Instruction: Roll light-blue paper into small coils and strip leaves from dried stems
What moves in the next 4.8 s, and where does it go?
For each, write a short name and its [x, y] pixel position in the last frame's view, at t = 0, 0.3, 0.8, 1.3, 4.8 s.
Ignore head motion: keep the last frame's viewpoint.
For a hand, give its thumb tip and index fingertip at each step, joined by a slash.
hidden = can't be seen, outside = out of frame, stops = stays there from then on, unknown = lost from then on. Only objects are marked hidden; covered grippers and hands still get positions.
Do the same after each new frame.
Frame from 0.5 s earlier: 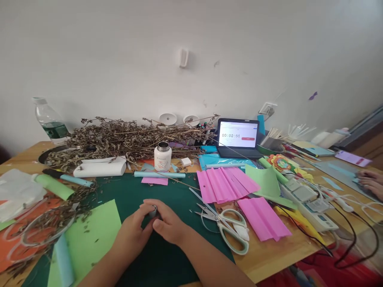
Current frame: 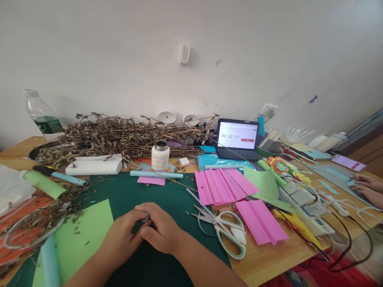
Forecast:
light-blue rolled paper tube: [145, 219] [147, 220] [147, 221] [150, 219] [172, 215]
left hand: [145, 221]/[145, 219] [144, 224]/[146, 222] [145, 225]/[148, 223] [143, 233]/[152, 219] unknown
right hand: [141, 233]/[135, 208] [143, 226]/[135, 213] [144, 226]/[136, 214] [148, 225]/[141, 209] [174, 204]/[172, 217]

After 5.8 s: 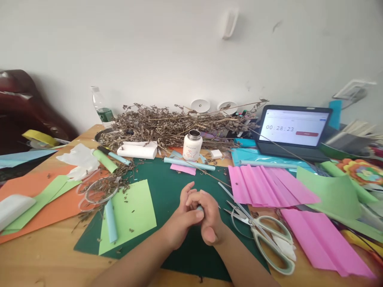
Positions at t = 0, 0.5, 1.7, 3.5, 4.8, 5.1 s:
light-blue rolled paper tube: [200, 210] [185, 190] [180, 189] hidden [175, 193] [177, 189]
left hand: [201, 210]/[194, 185] [171, 188]/[181, 172] [164, 184]/[181, 173] unknown

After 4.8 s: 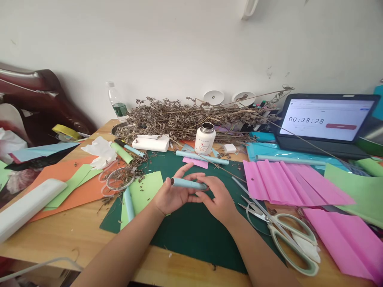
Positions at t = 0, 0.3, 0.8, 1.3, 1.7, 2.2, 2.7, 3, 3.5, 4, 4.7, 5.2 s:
light-blue rolled paper tube: [189, 184] [190, 181] [195, 175] [190, 179] [192, 175] [190, 176] [189, 174] [187, 173] [202, 189] [206, 200] [208, 207] [202, 200]
left hand: [170, 177]/[193, 164] [166, 174]/[194, 167] [174, 165]/[178, 168] [182, 172]/[182, 171] [186, 176]/[188, 171] [190, 177]/[190, 174] [188, 174]/[189, 171] [185, 173]/[184, 171] [202, 195]/[202, 191] [207, 208]/[206, 202] [208, 216]/[208, 205] [207, 207]/[205, 201]
right hand: [199, 192]/[196, 179] [201, 188]/[198, 183] [204, 185]/[200, 180] [203, 188]/[198, 190] [205, 183]/[197, 187] [203, 184]/[196, 189] [202, 185]/[199, 177] [210, 182]/[207, 177] [254, 179]/[253, 179] [213, 196]/[210, 200] [214, 210]/[210, 209] [223, 199]/[215, 200]

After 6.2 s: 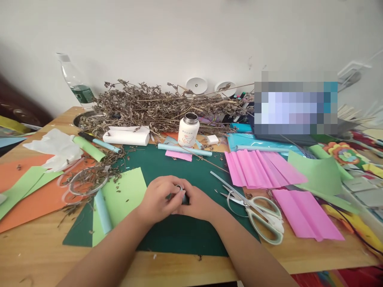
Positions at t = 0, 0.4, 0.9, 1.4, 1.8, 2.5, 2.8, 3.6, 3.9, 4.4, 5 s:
light-blue rolled paper tube: [181, 194] [184, 190] [186, 189] [183, 187] [183, 187] [189, 193] [189, 195] [187, 187] [187, 186] [186, 184] [185, 183]
narrow white paper strip: [230, 208] [230, 208] [230, 208] [230, 208] [229, 201] [198, 163] [206, 162] [187, 174] [191, 176] [190, 192] [193, 196]
left hand: [180, 190]/[178, 194] [178, 191]/[183, 188] [175, 190]/[188, 182] [180, 188]/[185, 182] [184, 191]/[183, 185] [192, 201]/[187, 191] [192, 201]/[189, 193] [189, 195]/[189, 176] [189, 193]/[189, 180] [188, 192]/[188, 181] [187, 190]/[188, 183]
right hand: [173, 211]/[171, 186] [175, 199]/[171, 187] [177, 196]/[172, 182] [178, 196]/[177, 184] [227, 206]/[231, 208] [202, 172]/[200, 173] [206, 177]/[205, 178] [194, 184]/[191, 187] [198, 182]/[193, 190] [197, 189]/[191, 194] [188, 182]/[192, 189]

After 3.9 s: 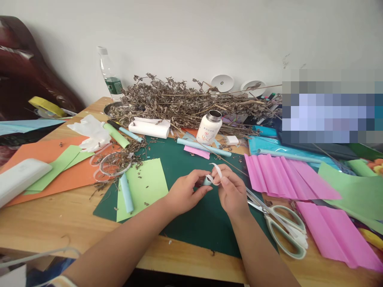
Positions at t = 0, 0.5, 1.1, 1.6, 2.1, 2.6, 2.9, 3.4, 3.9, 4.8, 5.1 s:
light-blue rolled paper tube: [207, 181] [206, 179] [205, 177] [206, 175] [206, 175] [205, 176] [204, 178] [206, 182] [207, 183] [206, 188] [206, 189]
narrow white paper strip: [217, 171] [215, 185] [216, 190] [212, 188] [207, 188] [206, 178] [206, 178] [208, 182] [207, 185] [206, 195] [207, 195]
left hand: [209, 188]/[209, 175] [207, 187]/[207, 176] [207, 184]/[208, 178] [203, 182]/[203, 178] [202, 184]/[203, 183] [205, 186]/[203, 184] [204, 185]/[201, 185] [205, 192]/[201, 194] [205, 195]/[202, 193] [208, 191]/[211, 186] [208, 193]/[210, 188]
right hand: [222, 178]/[215, 185] [221, 184]/[213, 188] [210, 176]/[213, 184] [210, 177]/[216, 185] [205, 178]/[213, 185] [203, 179]/[209, 182] [203, 180]/[204, 174] [204, 183]/[206, 181] [204, 184]/[209, 184] [202, 189]/[211, 193] [200, 194]/[210, 192]

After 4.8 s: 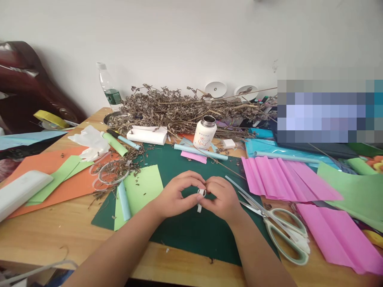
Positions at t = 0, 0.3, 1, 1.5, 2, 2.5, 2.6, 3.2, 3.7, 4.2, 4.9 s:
narrow white paper strip: [200, 201] [201, 200] [202, 206] [205, 208] [204, 199] [201, 206] [200, 206] [198, 203] [196, 198] [198, 203] [198, 201]
left hand: [202, 196]/[205, 191] [203, 198]/[205, 193] [206, 203]/[205, 195] [208, 207]/[205, 199] [202, 205]/[204, 198] [197, 203]/[203, 185] [196, 202]/[205, 189] [205, 200]/[206, 193] [199, 190]/[201, 186] [203, 198]/[203, 193] [201, 197]/[204, 190]
right hand: [197, 195]/[207, 198] [196, 200]/[206, 198] [208, 214]/[208, 194] [207, 219]/[205, 192] [204, 202]/[206, 196] [201, 200]/[206, 198] [201, 200]/[207, 199] [201, 209]/[207, 197] [194, 201]/[197, 203] [195, 206]/[198, 207] [203, 192]/[201, 195]

